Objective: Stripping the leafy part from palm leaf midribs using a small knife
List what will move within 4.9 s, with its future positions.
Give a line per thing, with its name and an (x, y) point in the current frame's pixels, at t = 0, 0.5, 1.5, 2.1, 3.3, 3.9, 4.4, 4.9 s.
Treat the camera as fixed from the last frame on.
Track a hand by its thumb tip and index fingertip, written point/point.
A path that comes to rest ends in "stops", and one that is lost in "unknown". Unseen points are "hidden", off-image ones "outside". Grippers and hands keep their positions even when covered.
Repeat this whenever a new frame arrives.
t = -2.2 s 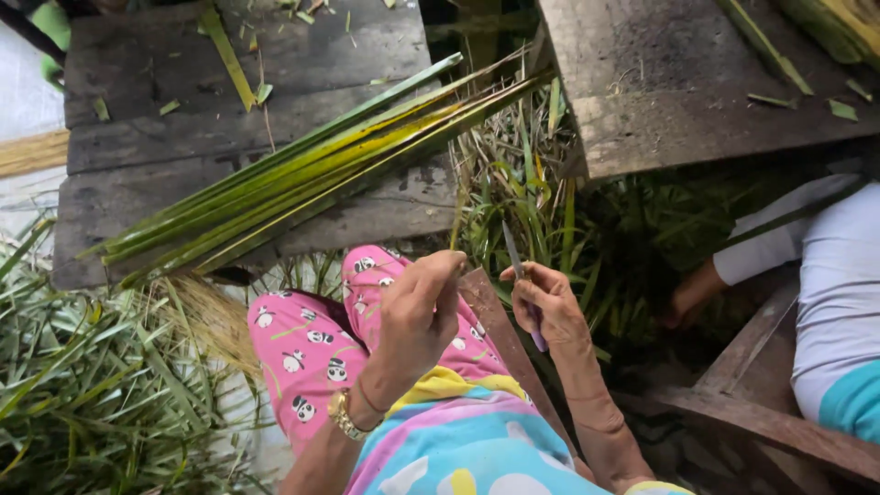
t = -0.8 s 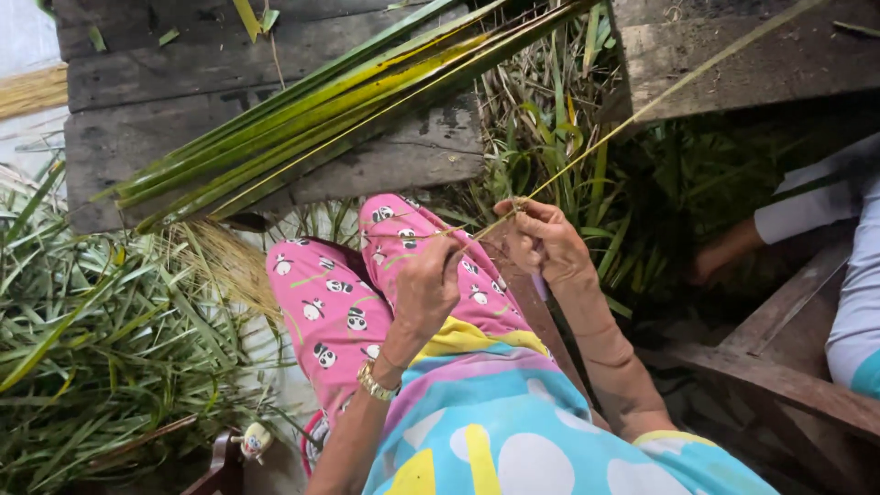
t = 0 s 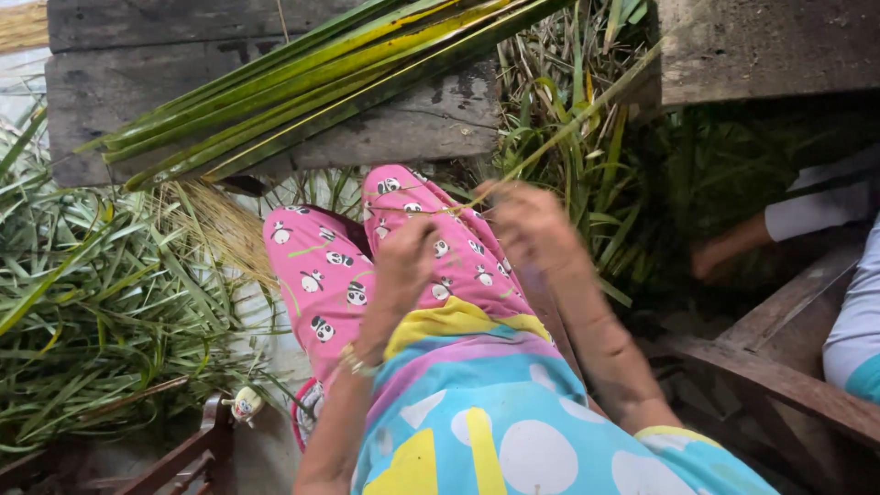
small knife with purple handle: (523, 254) (573, 230) (565, 238) (507, 266) (652, 224) (582, 237) (563, 247) (545, 259)
thin yellow palm midrib: (564, 135) (574, 151) (589, 143) (611, 131) (440, 204) hidden hidden hidden
left hand: (436, 236)/(438, 233) (417, 242)/(422, 242) (437, 239)/(437, 242) (452, 224)/(459, 218) (214, 300)/(221, 304) (267, 346)/(263, 347) (286, 331)/(286, 336) (228, 223)/(197, 209)
right hand: (513, 206)/(504, 189) (566, 165)/(549, 149) (558, 176)/(550, 162) (484, 223)/(476, 207) (673, 159)/(655, 125) (582, 165)/(567, 162) (552, 179)/(536, 174) (530, 199)/(516, 193)

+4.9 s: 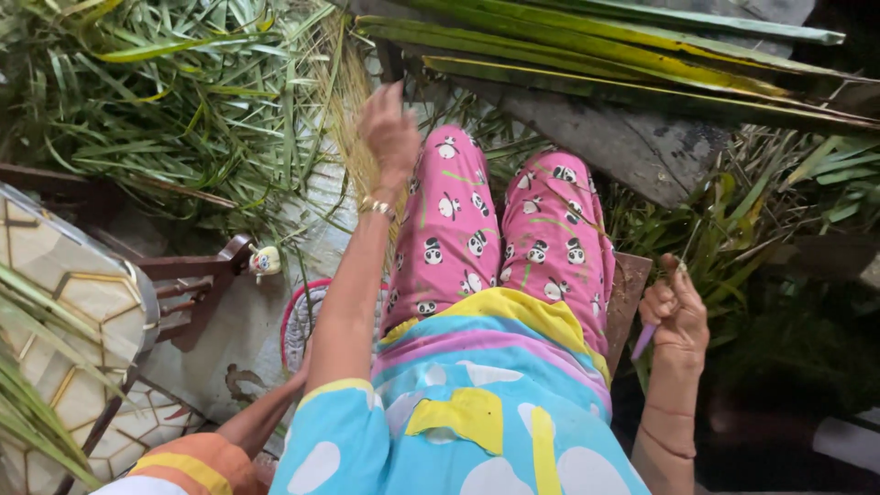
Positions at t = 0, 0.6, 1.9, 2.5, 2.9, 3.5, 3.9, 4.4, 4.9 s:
small knife with purple handle: (650, 327) (642, 310) (561, 285) (556, 261) (563, 244) (735, 263) (803, 382) (780, 375) (688, 267)
green palm leaflet with midrib: (639, 95) (679, 106) (674, 198) (684, 180) (672, 160) (637, 212) (612, 238) (664, 147) (718, 226)
left hand: (407, 111)/(398, 81) (459, 90)/(466, 85) (535, 213)/(530, 210) (522, 199)/(521, 200) (510, 200)/(515, 202) (416, 185)/(411, 188) (403, 139)/(404, 143) (522, 165)/(532, 161) (634, 240)/(630, 248)
right hand: (677, 270)/(667, 257) (650, 276)/(647, 269) (551, 284)/(547, 277) (545, 260)/(544, 253) (557, 245)/(558, 239) (733, 250)/(741, 248) (804, 365)/(806, 373) (780, 363)/(780, 362) (674, 276)/(712, 235)

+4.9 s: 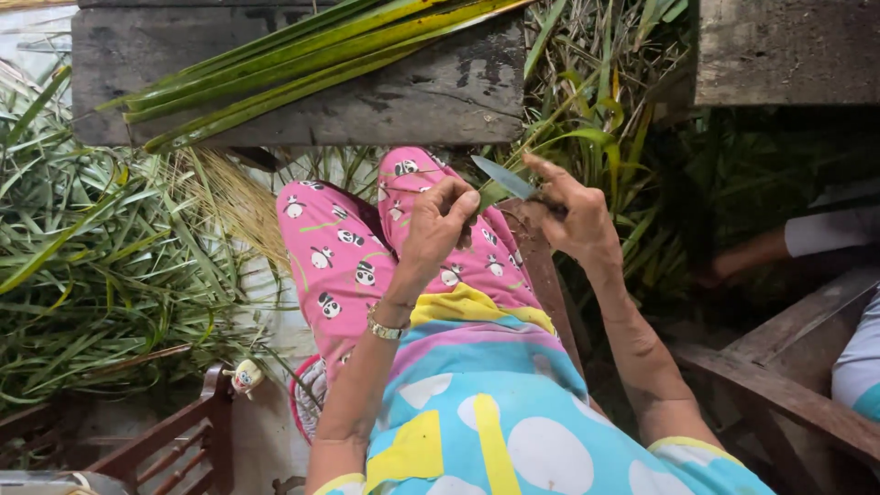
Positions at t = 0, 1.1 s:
small knife with purple handle: (529, 191) (577, 229)
green palm leaflet with midrib: (529, 142) (436, 73)
left hand: (475, 194)/(478, 202) (473, 152)/(473, 157)
right hand: (528, 204)/(526, 153) (579, 244)/(579, 245)

